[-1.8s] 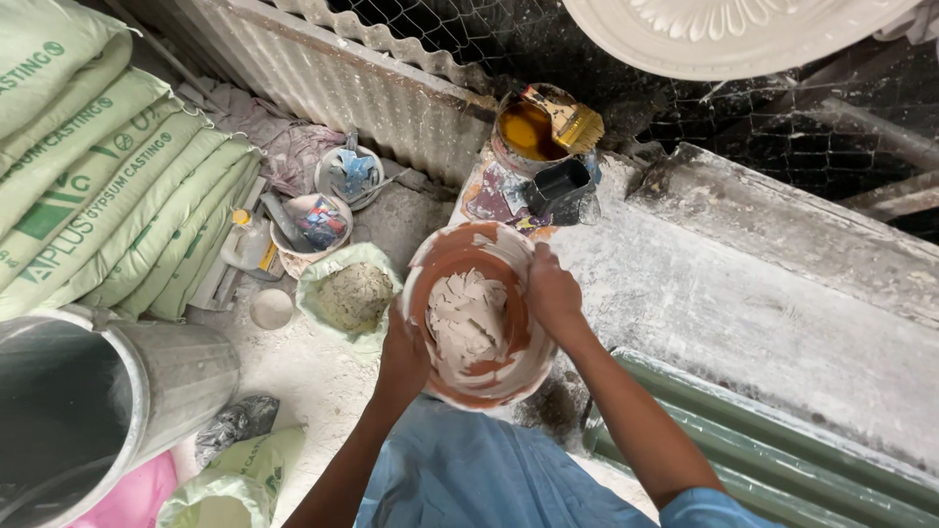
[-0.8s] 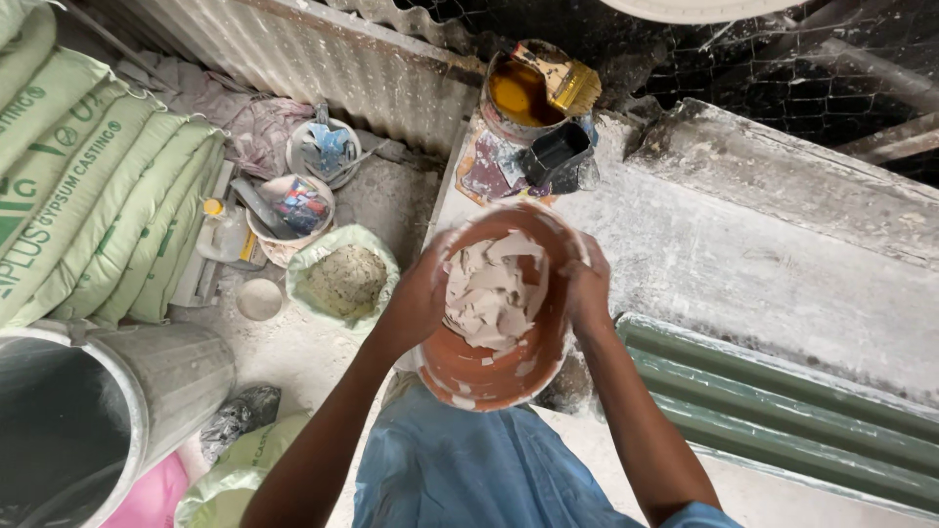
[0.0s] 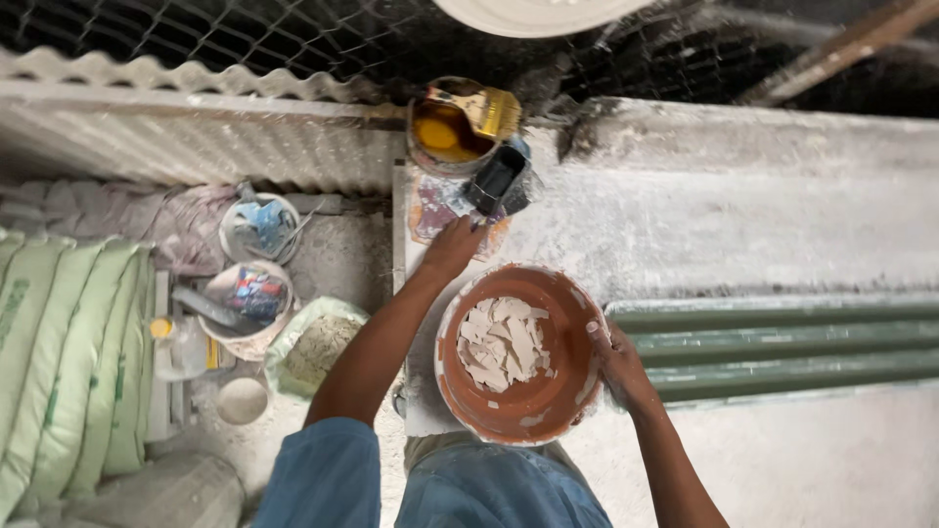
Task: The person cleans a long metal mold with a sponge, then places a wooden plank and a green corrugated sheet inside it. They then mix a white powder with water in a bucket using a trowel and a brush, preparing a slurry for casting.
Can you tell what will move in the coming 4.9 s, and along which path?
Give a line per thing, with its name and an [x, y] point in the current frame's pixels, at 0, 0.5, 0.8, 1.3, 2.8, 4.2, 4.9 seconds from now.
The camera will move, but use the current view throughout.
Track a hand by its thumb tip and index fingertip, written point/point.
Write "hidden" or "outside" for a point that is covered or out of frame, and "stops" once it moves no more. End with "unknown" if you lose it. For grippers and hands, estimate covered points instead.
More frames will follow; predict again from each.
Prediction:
orange plastic bucket: [519, 353] [499, 343] [490, 322] [462, 316] [464, 310] [442, 358] [432, 342]
purple-handled scraper: [468, 210] [490, 223] [484, 315] [519, 314] [488, 344] [453, 322] [426, 350]
left hand: [478, 239]/[497, 219] [449, 216]/[446, 217] [478, 347]/[455, 327] [490, 327]/[474, 315] [482, 332]/[475, 335] [422, 333]/[422, 336] [398, 356]/[388, 352]
right hand: [592, 325]/[585, 313] [579, 300]/[554, 295] [531, 246]/[515, 248] [497, 226]/[474, 229] [532, 271]/[523, 249] [415, 309]/[385, 296] [414, 285]/[392, 268]

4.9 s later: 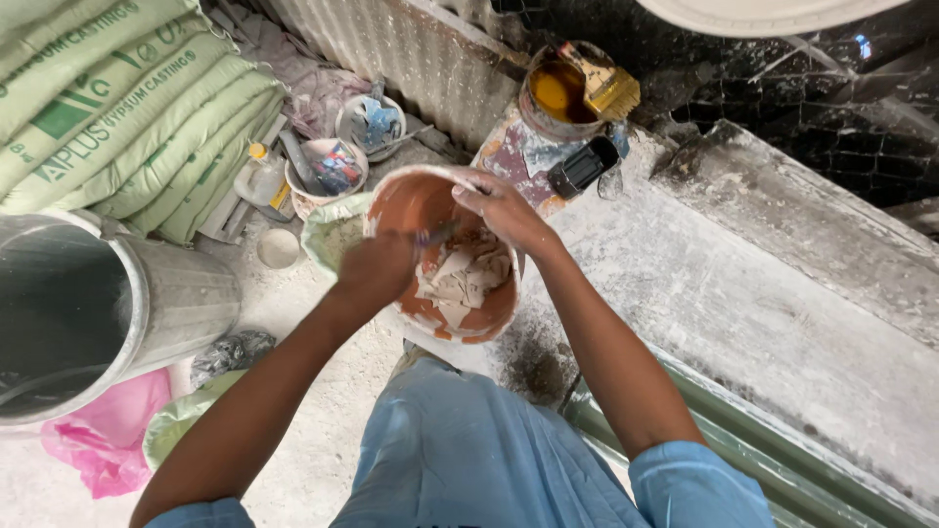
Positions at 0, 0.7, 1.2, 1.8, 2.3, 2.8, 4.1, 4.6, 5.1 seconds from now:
orange plastic bucket: [445, 255] [456, 251] [464, 249] [465, 248] [477, 262] [484, 277] [451, 276] [507, 268] [599, 296]
purple-handled scraper: [430, 236] [361, 222] [462, 297] [434, 311] [427, 304] [500, 273] [446, 254] [466, 237] [499, 208]
left hand: [410, 251]/[405, 245] [345, 242]/[347, 224] [446, 332]/[452, 308] [442, 367]/[433, 331] [411, 344]/[404, 321] [508, 260]/[511, 276] [458, 284]/[454, 285] [445, 267]/[447, 250] [501, 251]/[501, 228]
right hand: [457, 194]/[449, 174] [476, 193]/[466, 170] [493, 196]/[487, 173] [515, 206]/[511, 180] [532, 224]/[527, 191] [534, 247]/[520, 209] [481, 231]/[471, 203] [565, 261]/[574, 235] [667, 323]/[656, 307]

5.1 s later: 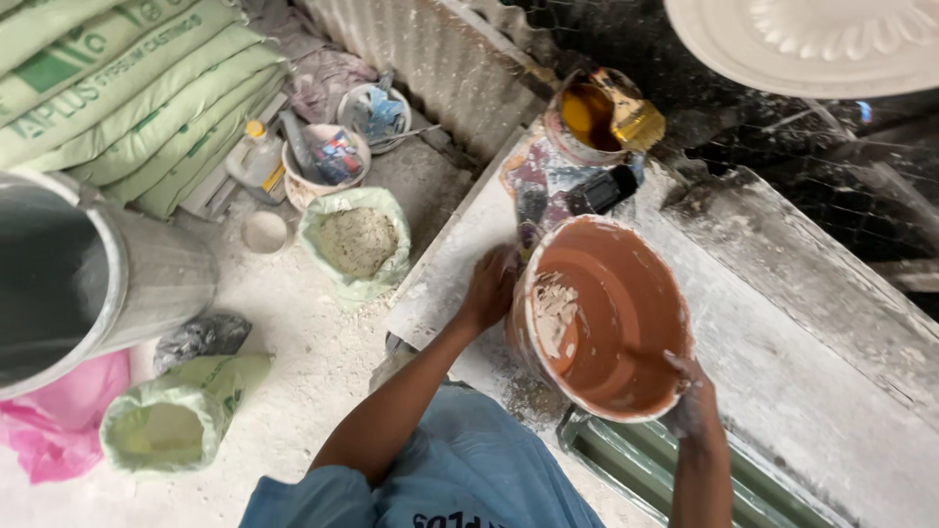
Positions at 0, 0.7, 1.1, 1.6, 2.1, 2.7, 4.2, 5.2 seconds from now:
orange plastic bucket: [602, 318] [363, 243] [352, 205] [368, 213] [446, 254] [595, 336] [544, 355] [597, 314]
purple-handled scraper: [528, 227] [519, 214] [519, 214] [519, 214] [519, 214] [533, 227] [549, 205] [549, 205]
wide yellow paintbrush: [631, 116] [631, 116] [631, 116] [631, 116] [631, 116] [631, 116] [607, 102] [584, 75]
left hand: [512, 265]/[512, 242] [268, 283]/[294, 276] [295, 230]/[280, 214] [402, 234]/[367, 179] [330, 216]/[380, 210] [528, 263]/[504, 252] [595, 118]/[591, 105] [565, 78]/[557, 53]
right hand: [668, 353]/[654, 335] [452, 218]/[427, 216] [427, 206]/[405, 199] [440, 227]/[417, 218] [525, 268]/[546, 226] [653, 388]/[639, 369] [617, 392]/[610, 376] [652, 353]/[625, 344]

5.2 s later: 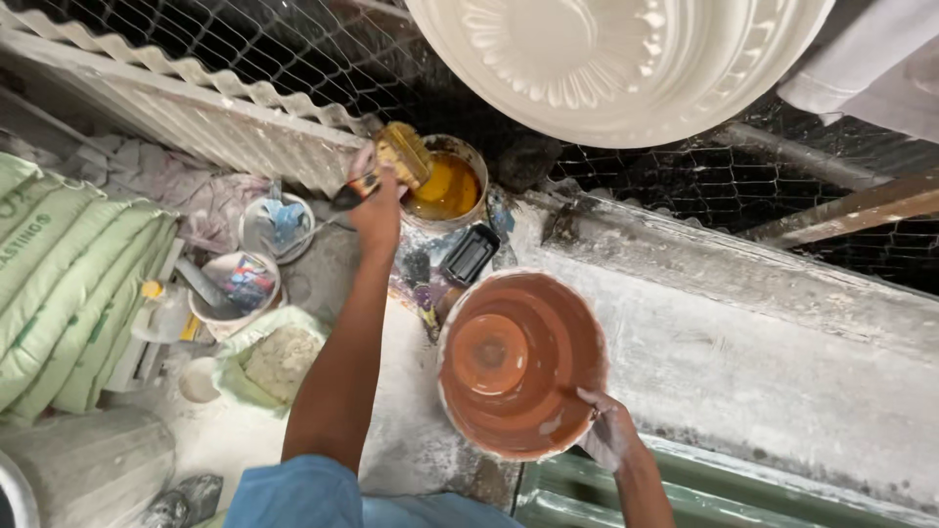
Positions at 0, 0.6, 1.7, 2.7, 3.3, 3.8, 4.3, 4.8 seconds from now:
orange plastic bucket: [521, 365] [388, 368] [360, 357] [362, 363] [363, 382] [361, 377] [367, 389] [380, 383]
wide yellow paintbrush: [389, 164] [291, 414] [309, 426] [357, 436] [363, 405] [317, 397] [353, 431] [347, 421]
left hand: [384, 165]/[367, 145] [325, 409]/[332, 373] [333, 404]/[331, 400] [380, 420]/[381, 410] [367, 403]/[358, 392] [353, 403]/[359, 383] [362, 428]/[363, 414] [374, 421]/[372, 414]
right hand: [584, 389]/[560, 385] [447, 423]/[468, 373] [413, 435]/[437, 374] [401, 439]/[416, 396] [417, 456]/[443, 377] [399, 465]/[438, 409] [417, 461]/[453, 392] [423, 463]/[456, 408]

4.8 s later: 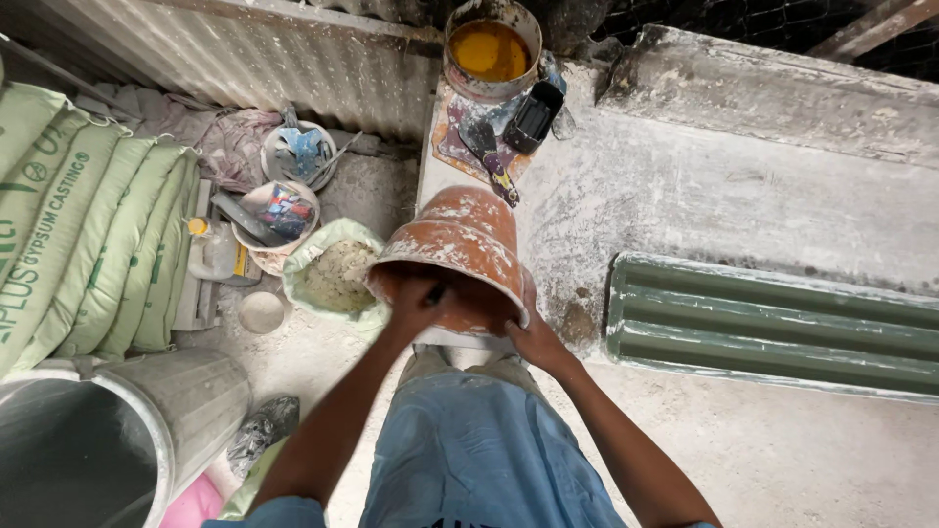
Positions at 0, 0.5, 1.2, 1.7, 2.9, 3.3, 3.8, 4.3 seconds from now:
wide yellow paintbrush: [436, 293] [406, 302] [438, 273] [407, 298] [462, 294] [441, 243] [472, 259] [469, 250]
left hand: [457, 293]/[452, 290] [418, 296]/[417, 283] [467, 261]/[454, 245] [454, 309]/[451, 303] [486, 291]/[468, 273] [455, 240]/[445, 232] [463, 247]/[469, 242] [466, 257]/[462, 249]
right hand: [508, 324]/[530, 273] [498, 310]/[495, 291] [494, 308]/[513, 251] [493, 309]/[505, 272] [501, 288]/[516, 237] [482, 219]/[475, 180] [470, 211]/[443, 192] [461, 214]/[441, 194]

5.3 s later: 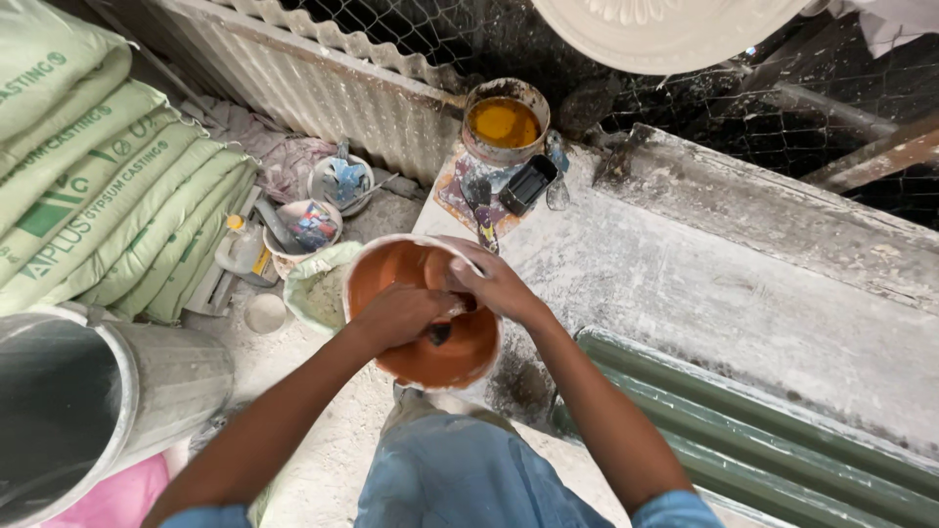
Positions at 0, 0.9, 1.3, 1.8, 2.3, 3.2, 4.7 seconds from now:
orange plastic bucket: [423, 312] [484, 256] [468, 248] [462, 233] [471, 234] [522, 291] hidden
wide yellow paintbrush: [446, 314] [491, 108] [518, 130] [490, 114] [494, 102] [627, 215] outside
left hand: [442, 313]/[464, 302] [502, 112]/[488, 114] [518, 134]/[510, 131] [501, 120]/[498, 107] [495, 107]/[488, 79] [614, 229]/[617, 219] outside
right hand: [453, 262]/[444, 242] [558, 294]/[553, 282] [541, 302]/[533, 295] [526, 288]/[516, 284] [522, 281]/[516, 278] [585, 451]/[578, 434] outside

